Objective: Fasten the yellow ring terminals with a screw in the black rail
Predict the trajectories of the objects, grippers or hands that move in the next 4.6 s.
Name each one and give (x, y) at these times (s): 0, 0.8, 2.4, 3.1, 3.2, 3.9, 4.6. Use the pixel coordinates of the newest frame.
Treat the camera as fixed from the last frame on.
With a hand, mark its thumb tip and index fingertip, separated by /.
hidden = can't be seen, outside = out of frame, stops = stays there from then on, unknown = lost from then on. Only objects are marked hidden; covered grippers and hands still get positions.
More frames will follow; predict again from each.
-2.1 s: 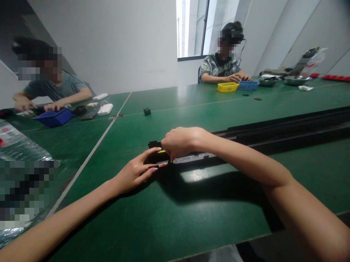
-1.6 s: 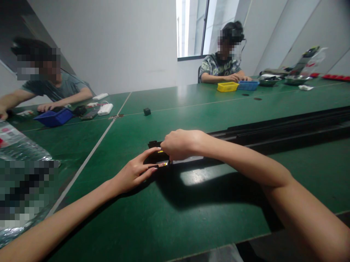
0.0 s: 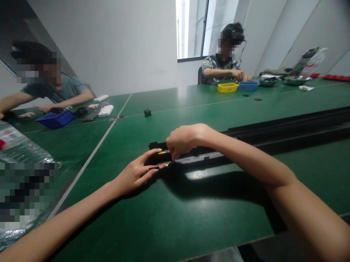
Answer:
right hand: (175, 158)/(174, 155) (174, 156)/(170, 157) (170, 159)/(171, 158) (179, 158)/(176, 159) (179, 159)/(176, 160) (183, 160)/(182, 163) (185, 166)/(182, 166)

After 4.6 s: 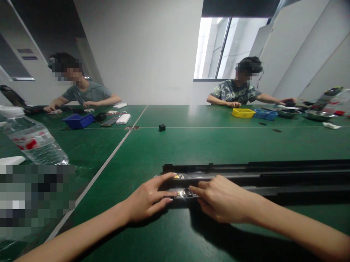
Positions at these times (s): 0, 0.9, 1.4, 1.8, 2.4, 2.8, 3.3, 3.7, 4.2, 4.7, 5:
right hand: (202, 202)/(197, 199) (206, 200)/(193, 194) (200, 200)/(196, 197) (198, 190)/(199, 195) (196, 185)/(191, 187) (192, 185)/(185, 185) (193, 186)/(186, 186) (192, 190)/(185, 189) (192, 191)/(185, 187) (194, 187)/(186, 185) (195, 187)/(189, 185)

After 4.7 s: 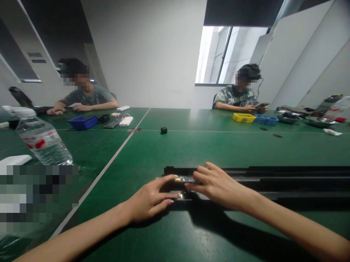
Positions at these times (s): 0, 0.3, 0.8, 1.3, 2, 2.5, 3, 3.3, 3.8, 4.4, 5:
right hand: (195, 188)/(188, 186) (196, 189)/(190, 187) (199, 191)/(191, 187) (200, 193)/(192, 189) (202, 192)/(198, 194) (202, 188)/(191, 186) (196, 188)/(188, 188) (197, 184)/(188, 186) (196, 184)/(188, 186) (198, 186)/(190, 187) (201, 193)/(194, 192)

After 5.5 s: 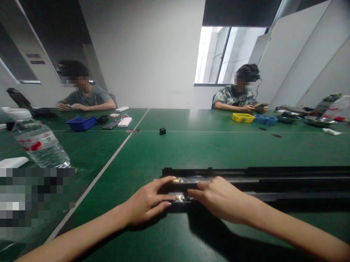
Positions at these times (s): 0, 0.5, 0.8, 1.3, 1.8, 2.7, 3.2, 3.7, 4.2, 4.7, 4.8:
right hand: (200, 195)/(197, 198) (199, 195)/(199, 200) (200, 194)/(198, 199) (200, 195)/(199, 199) (200, 195)/(198, 198) (199, 195)/(197, 199) (200, 195)/(198, 200) (201, 193)/(198, 198) (203, 189)/(196, 193) (199, 188)/(189, 189) (198, 189)/(188, 189)

